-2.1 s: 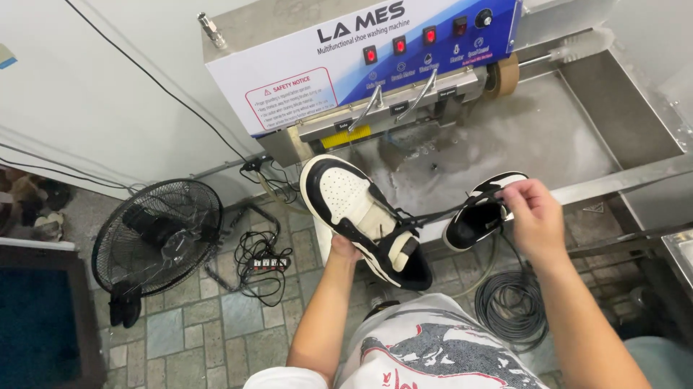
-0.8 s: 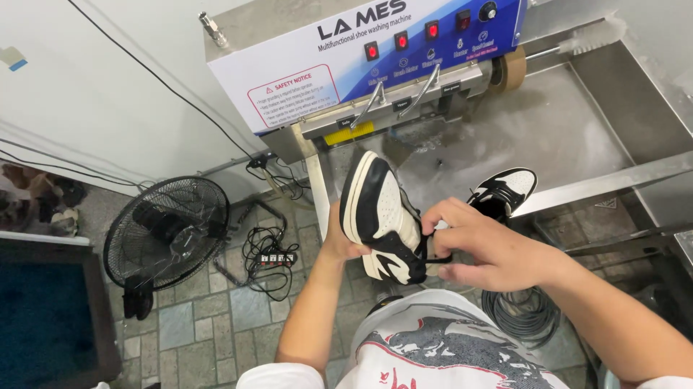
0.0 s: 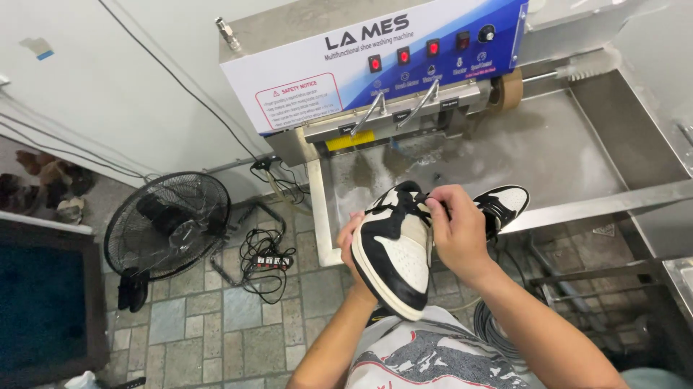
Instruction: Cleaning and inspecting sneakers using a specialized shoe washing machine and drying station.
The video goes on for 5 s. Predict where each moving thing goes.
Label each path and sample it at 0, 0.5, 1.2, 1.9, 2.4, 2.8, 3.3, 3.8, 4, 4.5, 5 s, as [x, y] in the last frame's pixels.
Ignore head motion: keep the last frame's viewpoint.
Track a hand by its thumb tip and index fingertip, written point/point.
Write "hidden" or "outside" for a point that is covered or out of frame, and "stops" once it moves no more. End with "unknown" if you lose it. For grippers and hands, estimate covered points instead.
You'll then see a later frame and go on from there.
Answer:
black and white sneaker: [392, 249] [376, 247] [342, 251] [342, 243] [352, 238] [322, 230] [349, 232] [342, 232] [345, 230] [355, 224] [362, 232]
left hand: [376, 246]/[349, 234] [337, 248]/[365, 223] [300, 250]/[325, 228] [304, 243]/[338, 222] [310, 233]/[339, 210] [278, 232]/[301, 204] [305, 230]/[335, 204] [300, 237]/[331, 210] [307, 239]/[338, 210] [324, 235]/[353, 211] [318, 226]/[348, 204]
right hand: [432, 203]/[434, 199] [407, 225]/[410, 221] [343, 262]/[335, 242] [354, 249]/[358, 243] [382, 235]/[379, 216] [474, 196]/[479, 188] [354, 237]/[352, 228] [374, 243]/[372, 238] [367, 250]/[363, 233] [381, 239]/[374, 227] [377, 235]/[369, 217]

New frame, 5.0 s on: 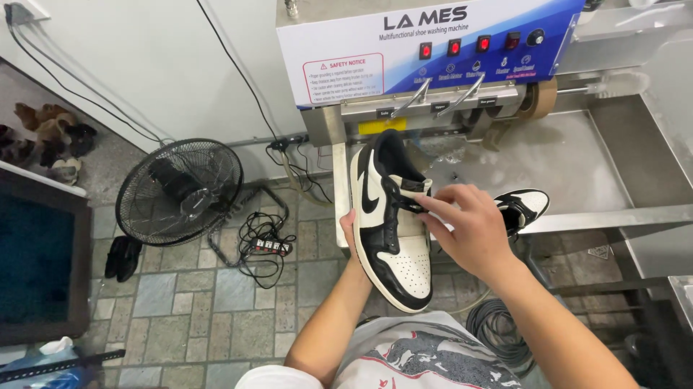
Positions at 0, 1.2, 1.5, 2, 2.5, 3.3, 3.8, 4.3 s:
black and white sneaker: [392, 220] [376, 238] [363, 240] [371, 237] [338, 227] [380, 228] [386, 226] [385, 223]
left hand: [350, 209]/[380, 191] [341, 228]/[374, 206] [325, 229]/[358, 201] [335, 228]/[368, 206] [303, 220]/[328, 197] [351, 223]/[378, 207] [358, 224]/[387, 211] [357, 225]/[386, 207]
right hand: [425, 218]/[421, 198] [459, 261]/[463, 247] [493, 201]/[490, 203] [406, 238]/[409, 228] [494, 211]/[499, 208] [414, 227]/[416, 220] [412, 231]/[412, 225] [412, 232]/[411, 221]

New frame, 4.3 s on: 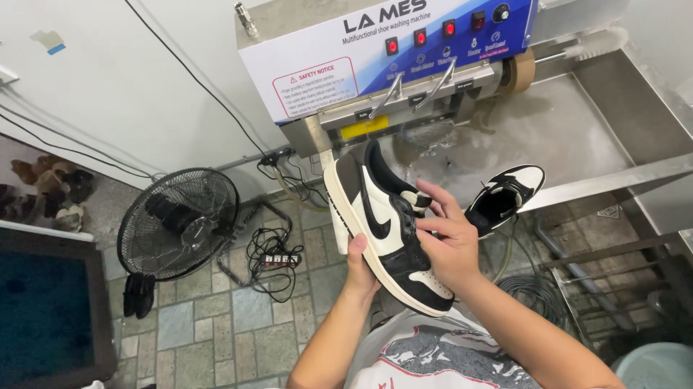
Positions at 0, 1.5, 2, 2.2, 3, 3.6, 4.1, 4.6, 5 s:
black and white sneaker: [388, 227] [343, 242] [285, 332] [299, 364] outside [346, 379] [372, 358] [373, 368] outside
left hand: [360, 234]/[386, 210] [336, 261]/[319, 226] [278, 355]/[264, 321] outside/[280, 352] outside outside/[313, 353] [324, 359]/[340, 340] [326, 370]/[344, 345] outside/[350, 363]
right hand: [416, 233]/[413, 222] [429, 248]/[434, 239] [378, 246]/[381, 242] [384, 226]/[386, 266] [474, 246]/[469, 246] outside outside outside outside

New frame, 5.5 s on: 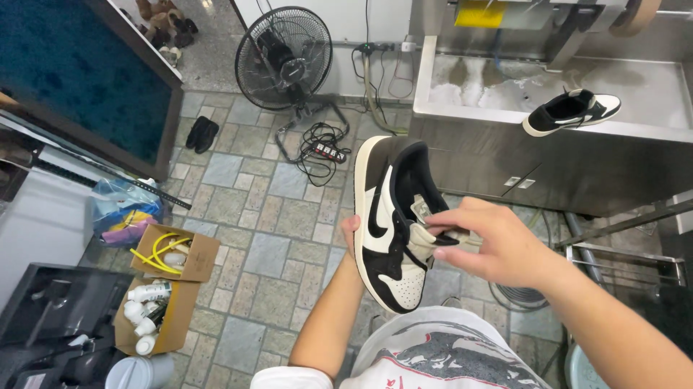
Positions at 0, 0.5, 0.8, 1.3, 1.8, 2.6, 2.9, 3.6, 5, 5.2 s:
black and white sneaker: [395, 223] [393, 220] [376, 198] [396, 196] [413, 238] [421, 197] [430, 214] [448, 239] [398, 286] [400, 291]
left hand: [356, 218]/[388, 192] [356, 209]/[387, 192] [349, 211]/[371, 184] [352, 198]/[385, 180] [375, 214]/[402, 211] [407, 244]/[386, 213] [440, 279]/[406, 242] [416, 241]/[415, 213] [332, 303]/[357, 232] [310, 292]/[350, 233]
right hand: [446, 248]/[435, 216] [420, 218]/[429, 198] [402, 234]/[411, 230] [357, 286]/[343, 264] [438, 197]/[427, 191] [472, 142]/[455, 147] [480, 152]/[461, 156] [473, 164]/[462, 170] [451, 267]/[440, 255] [401, 324]/[420, 288]

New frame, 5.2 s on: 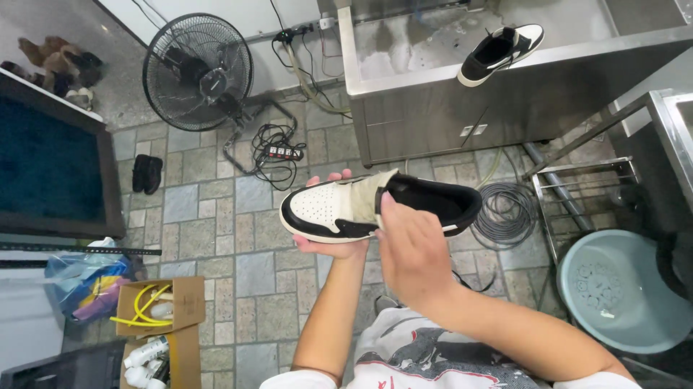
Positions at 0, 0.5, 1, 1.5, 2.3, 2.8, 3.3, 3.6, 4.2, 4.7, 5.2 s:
black and white sneaker: [374, 210] [400, 168] [415, 115] [336, 67] [345, 81] [359, 80] [395, 8] outside outside outside outside
left hand: [293, 241]/[315, 178] [306, 198]/[335, 135] [329, 122]/[366, 77] [265, 71]/[293, 26] [333, 82]/[327, 78] [345, 73]/[339, 70] [387, 22]/outside outside outside outside outside
right hand: [380, 234]/[386, 192] [391, 204]/[386, 163] [486, 118]/[493, 101] [477, 89]/[495, 82] [361, 98]/[366, 83] [380, 98]/[376, 97] [446, 79]/[437, 85] [436, 44]/[442, 24] outside outside outside

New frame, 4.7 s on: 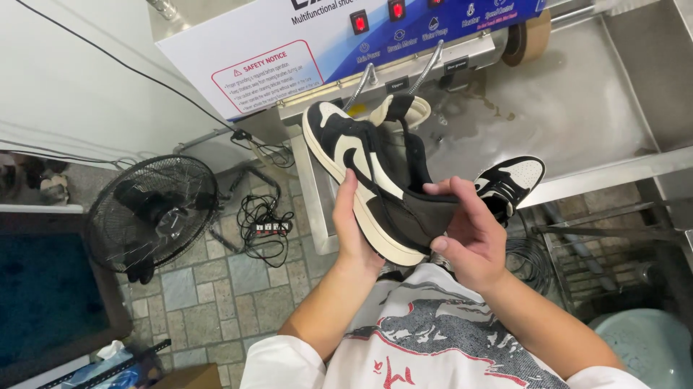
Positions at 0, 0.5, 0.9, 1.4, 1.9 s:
black and white sneaker: [376, 178] [388, 189] [380, 189] [384, 181] [367, 160]
left hand: [348, 171]/[378, 153] [356, 182]/[394, 173] [369, 188]/[401, 180] [398, 197]/[411, 183] [338, 155]/[374, 149]
right hand: [436, 247]/[454, 182] [425, 230]/[431, 192] [403, 256]/[410, 220] [392, 288]/[391, 236] [470, 226]/[469, 194]

